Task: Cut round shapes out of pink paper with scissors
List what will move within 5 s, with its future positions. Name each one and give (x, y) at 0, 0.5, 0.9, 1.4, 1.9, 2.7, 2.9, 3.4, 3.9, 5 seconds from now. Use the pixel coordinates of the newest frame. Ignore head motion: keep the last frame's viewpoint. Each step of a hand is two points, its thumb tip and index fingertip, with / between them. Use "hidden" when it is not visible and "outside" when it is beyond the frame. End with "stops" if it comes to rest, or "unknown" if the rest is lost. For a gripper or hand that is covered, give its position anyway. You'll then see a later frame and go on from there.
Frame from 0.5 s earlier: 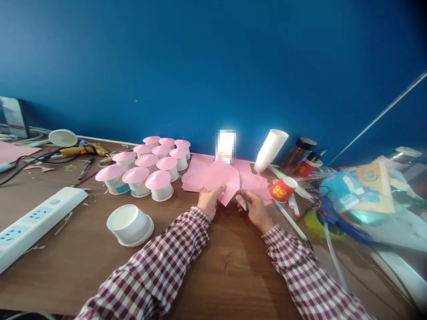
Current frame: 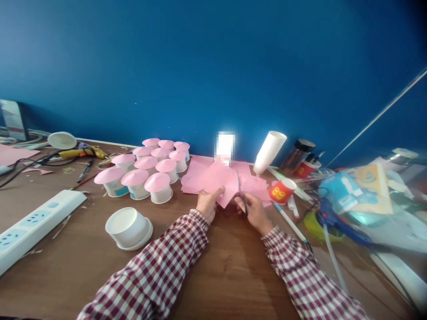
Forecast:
pink paper piece: (220, 182) (220, 182) (220, 182) (219, 182) (219, 181) (219, 182) (219, 181) (218, 181) (218, 181) (234, 184)
scissors: (242, 196) (242, 196) (241, 196) (241, 196) (241, 196) (241, 196) (241, 196) (241, 196) (242, 196) (258, 190)
right hand: (236, 198)/(235, 200) (236, 198)/(239, 205) (236, 199)/(238, 205) (236, 199)/(234, 199) (236, 199)/(235, 200) (236, 199)/(235, 199) (235, 199)/(235, 200) (236, 199)/(235, 201) (236, 198)/(235, 200) (248, 190)/(250, 186)

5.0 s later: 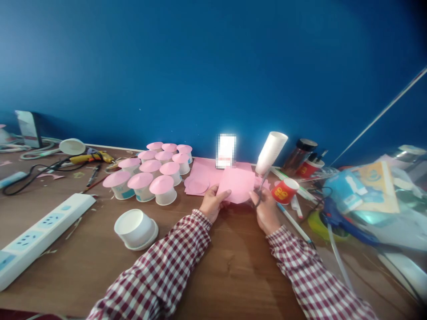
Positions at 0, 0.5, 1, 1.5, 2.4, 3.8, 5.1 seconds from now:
pink paper piece: (236, 185) (235, 187) (226, 180) stops
scissors: (260, 190) (257, 191) (258, 190) (244, 194) stops
right hand: (250, 191)/(253, 187) (246, 193)/(250, 187) (249, 191)/(250, 186) (239, 198)/(236, 195) (239, 197)/(237, 199) (239, 198)/(238, 200) (240, 197)/(237, 196)

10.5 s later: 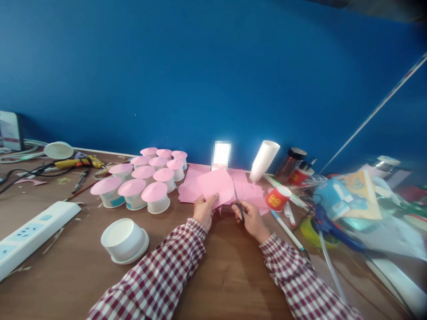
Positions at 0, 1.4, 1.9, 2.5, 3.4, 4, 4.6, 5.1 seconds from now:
pink paper piece: (216, 187) (214, 184) (216, 185) (218, 182) (223, 184) (222, 184) (224, 184) (221, 182)
scissors: (238, 203) (243, 198) (246, 199) (245, 196) (242, 199) (239, 202) (240, 205) (242, 197)
right hand: (233, 206)/(232, 209) (237, 202)/(244, 203) (241, 200)/(249, 207) (242, 198)/(243, 197) (239, 200)/(239, 194) (237, 201)/(237, 195) (238, 202)/(237, 197) (239, 198)/(239, 193)

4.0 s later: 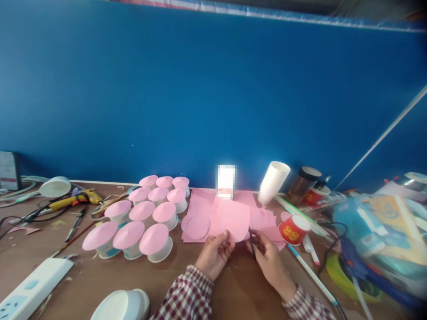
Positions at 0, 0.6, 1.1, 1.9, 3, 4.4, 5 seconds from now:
right hand: (249, 241)/(248, 230) (250, 241)/(248, 231) (251, 238)/(250, 226) (244, 253)/(241, 235) (244, 249)/(242, 243) stops

